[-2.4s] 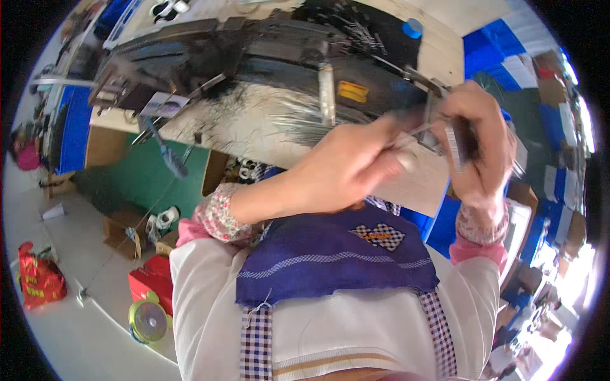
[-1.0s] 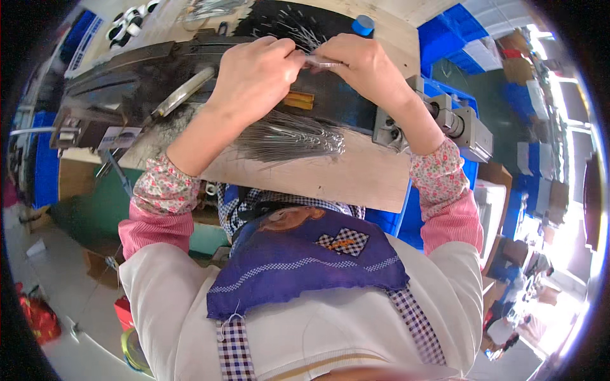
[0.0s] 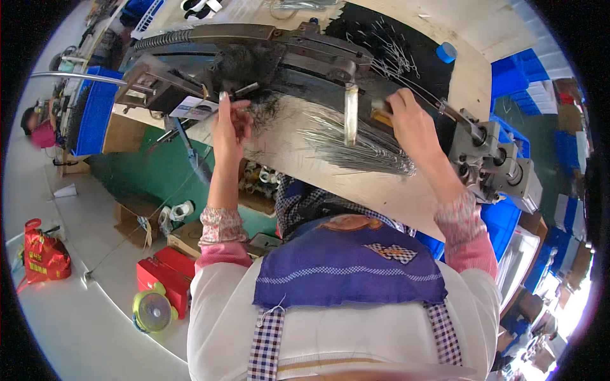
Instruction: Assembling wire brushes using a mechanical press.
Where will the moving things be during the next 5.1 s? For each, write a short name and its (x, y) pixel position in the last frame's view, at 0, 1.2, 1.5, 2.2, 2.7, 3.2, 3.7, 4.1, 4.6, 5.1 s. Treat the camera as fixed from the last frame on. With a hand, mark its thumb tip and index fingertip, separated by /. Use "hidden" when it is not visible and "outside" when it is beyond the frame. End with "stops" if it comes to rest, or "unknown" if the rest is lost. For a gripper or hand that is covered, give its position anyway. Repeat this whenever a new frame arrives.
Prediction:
small flat metal plate: (380, 106) (409, 70) (407, 55) (386, 67) (378, 76) (384, 131) (384, 171) (380, 163) (503, 158) (427, 100)
yellow bristle holder: (382, 117) (389, 80) (391, 77) (385, 78) (383, 66) (383, 67) (391, 106) (386, 108) stops
blue-handled lever: (198, 166) (198, 166) (198, 166) (198, 166) (198, 166) (198, 166) (198, 166) (171, 162) (199, 169) (199, 169)
thin metal brush wire: (408, 83) (380, 72) (412, 85) stops
thin metal brush wire: hidden hidden hidden hidden hidden hidden hidden hidden (458, 158) (373, 99)
left hand: (224, 96)/(248, 106) (387, 79)/(393, 93) (382, 67)/(413, 86) (345, 63)/(391, 73) (342, 57)/(387, 75) (344, 55)/(383, 76) (387, 104)/(390, 101) (176, 162)/(147, 148) (350, 178)/(314, 96) (386, 140)/(388, 153)
right hand: (388, 113)/(390, 103) (401, 75)/(394, 70) (402, 72)/(393, 68) (405, 72)/(400, 67) (401, 91)/(398, 79) (407, 96)/(406, 79) (396, 169)/(392, 160) (390, 167)/(387, 160) (482, 145)/(480, 141) (432, 103)/(426, 87)

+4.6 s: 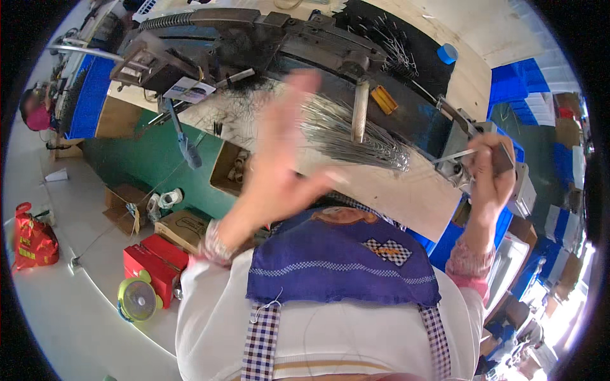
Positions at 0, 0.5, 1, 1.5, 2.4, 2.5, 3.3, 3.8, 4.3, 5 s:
small flat metal plate: (501, 159) (426, 95) (418, 87) (410, 79) (373, 73) (381, 119) (488, 169) (450, 104) (404, 52) (383, 61)
yellow bristle holder: (384, 99) (384, 99) (384, 99) (384, 99) (384, 99) (378, 95) (466, 166) (378, 62) (389, 68) (382, 71)
silver clamp lever: (360, 111) (357, 98) (295, 64) (295, 64) (338, 95) (343, 102) stops
thin metal brush wire: (412, 81) (414, 83) (391, 54) hidden hidden hidden hidden hidden hidden hidden
thin metal brush wire: (455, 156) (370, 90) (384, 80) (397, 71) (372, 53) (400, 74) (396, 78) (374, 60) (400, 73) (400, 73)
left hand: (341, 167)/(309, 81) (380, 132)/(382, 145) (300, 131)/(317, 132) (385, 81)/(378, 80) (345, 111)/(334, 115) (254, 88)/(268, 106) (425, 97)/(424, 113) (390, 71)/(397, 86) (374, 53)/(412, 72) (342, 55)/(391, 67)
right hand: (480, 144)/(478, 140) (431, 98)/(426, 82) (419, 83)/(415, 73) (412, 86)/(412, 76) (386, 76)/(383, 66) (385, 114)/(381, 101) (477, 152)/(482, 154) (399, 64)/(392, 54) (400, 61)/(389, 54) (402, 70)/(398, 64)

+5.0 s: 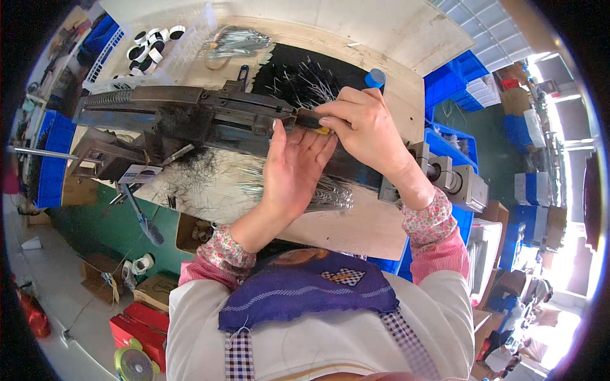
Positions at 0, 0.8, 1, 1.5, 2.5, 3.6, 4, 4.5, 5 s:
small flat metal plate: (311, 116) (328, 167) (331, 177) (337, 198) (407, 212) (360, 145) (346, 127) (300, 107) (281, 113)
yellow bristle holder: (312, 125) (307, 117) (308, 116) (327, 146) (326, 152) stops
silver clamp lever: (280, 164) (280, 164) (280, 164) (280, 164) (280, 164) (280, 164) (280, 164) (210, 143) (217, 146)
thin metal brush wire: (328, 125) (328, 125) (328, 125) (328, 125) (328, 125) (334, 80) hidden hidden hidden
thin metal brush wire: hidden hidden hidden hidden (369, 198) (360, 152) (323, 123) (291, 105) (277, 111)
left hand: (272, 121)/(319, 119) (264, 112)/(311, 122) (277, 104)/(313, 118) (320, 154)/(327, 150) (352, 229)/(357, 188) (348, 162)/(345, 163) (295, 125)/(303, 118) (222, 139)/(249, 155) (196, 130)/(215, 153)
right hand: (329, 121)/(325, 116) (335, 139)/(333, 120) (333, 135)/(332, 123) (334, 206)/(344, 195) (388, 188)/(382, 184) (345, 97)/(348, 84) (334, 133)/(336, 121) (294, 114)/(299, 107) (295, 118)/(297, 114)

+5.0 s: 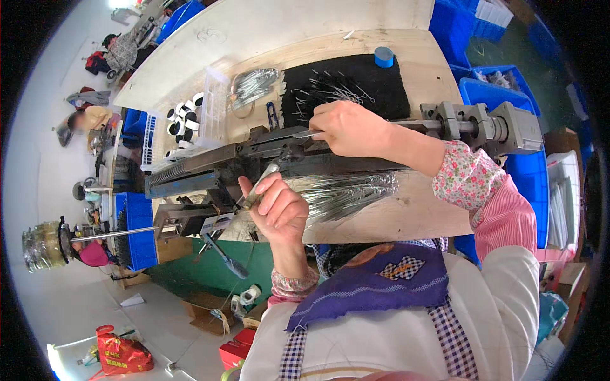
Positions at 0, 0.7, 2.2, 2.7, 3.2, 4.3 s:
small flat metal plate: (306, 134) (335, 150) (347, 114) (348, 95) (333, 95) (374, 137)
yellow bristle holder: (363, 149) (363, 149) (343, 127) (352, 121) (348, 121) (343, 126)
silver clamp lever: (262, 184) (316, 179) (316, 179) (316, 179) (316, 179) hidden
thin metal brush wire: (301, 134) hidden (365, 131) (356, 120) (347, 116) (342, 124)
left hand: (241, 178)/(258, 191) (305, 194)/(308, 200) (343, 130)/(355, 139) (339, 129)/(352, 138) (324, 125)/(343, 140) (320, 126)/(343, 123)
right hand: (319, 133)/(320, 128) (349, 150)/(342, 141) (350, 128)/(349, 127) (350, 110)/(359, 113) (340, 113)/(343, 113) (388, 133)/(379, 122)

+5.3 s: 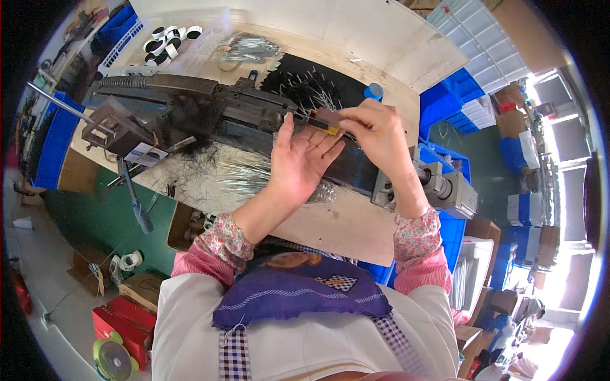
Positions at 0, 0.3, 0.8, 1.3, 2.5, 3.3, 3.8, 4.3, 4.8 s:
small flat metal plate: (329, 117) (320, 117) (321, 116) (322, 113) (308, 124) (321, 116) (335, 167) (344, 202) (438, 188)
yellow bristle holder: (322, 124) (314, 120) (315, 122) (316, 118) (313, 114) (308, 117) (313, 129) (321, 164) (321, 164)
blue-handled lever: (142, 216) (142, 216) (142, 216) (142, 216) (142, 216) (142, 216) (142, 216) (142, 216) (131, 189)
left hand: (286, 114)/(329, 122) (279, 114)/(319, 118) (281, 117)/(319, 120) (280, 111)/(318, 118) (275, 117)/(313, 117) (278, 116)/(315, 119) (296, 122)/(318, 125) (224, 201)/(208, 171) (154, 200)/(125, 191)
right hand: (345, 123)/(342, 117) (338, 121)/(335, 118) (339, 123)/(333, 115) (342, 120)/(336, 112) (329, 130)/(323, 122) (335, 124)/(333, 109) (337, 151)/(340, 136) (339, 208)/(342, 198) (422, 182)/(416, 182)

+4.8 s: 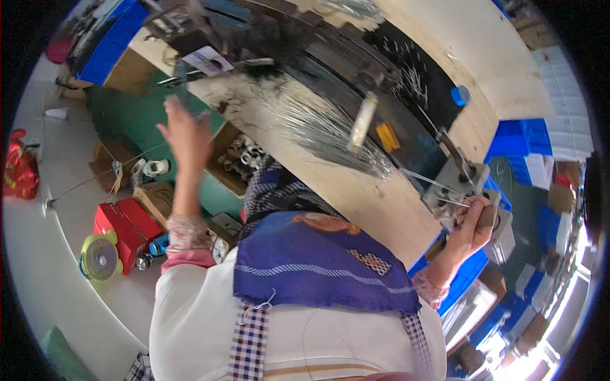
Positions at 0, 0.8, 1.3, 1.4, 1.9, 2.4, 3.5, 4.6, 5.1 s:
small flat metal plate: (487, 216) (417, 114) (420, 104) (421, 102) (425, 91) (396, 85) (448, 201) (438, 81) (403, 85)
yellow bristle holder: (387, 137) (387, 137) (387, 137) (387, 137) (387, 137) (387, 137) (432, 206) (405, 90) (401, 87)
silver clamp lever: (362, 122) (373, 91) (309, 67) (309, 67) (335, 88) (359, 109) (345, 103) hidden hidden
blue-handled lever: (181, 93) (195, 116) stops
thin metal brush wire: (419, 107) (409, 101) (433, 63) hidden hidden hidden hidden hidden hidden
thin metal brush wire: (436, 184) (387, 67) (400, 151) (426, 140) (403, 71) (383, 74) (407, 101) (404, 96) hidden
left hand: (201, 113)/(174, 94) (397, 106)/(399, 123) (386, 153)/(376, 155) (415, 142)/(405, 141) (379, 57)/(391, 55) (372, 113)/(373, 120) (428, 131)/(421, 144) (374, 60)/(417, 100) (364, 63)/(405, 88)
right hand: (475, 202)/(470, 200) (425, 125)/(423, 109) (441, 79)/(445, 75) (433, 87)/(439, 77) (409, 89)/(411, 80) (387, 87)/(389, 81) (437, 192)/(442, 194) (444, 100)/(444, 80) (421, 103)/(417, 91)

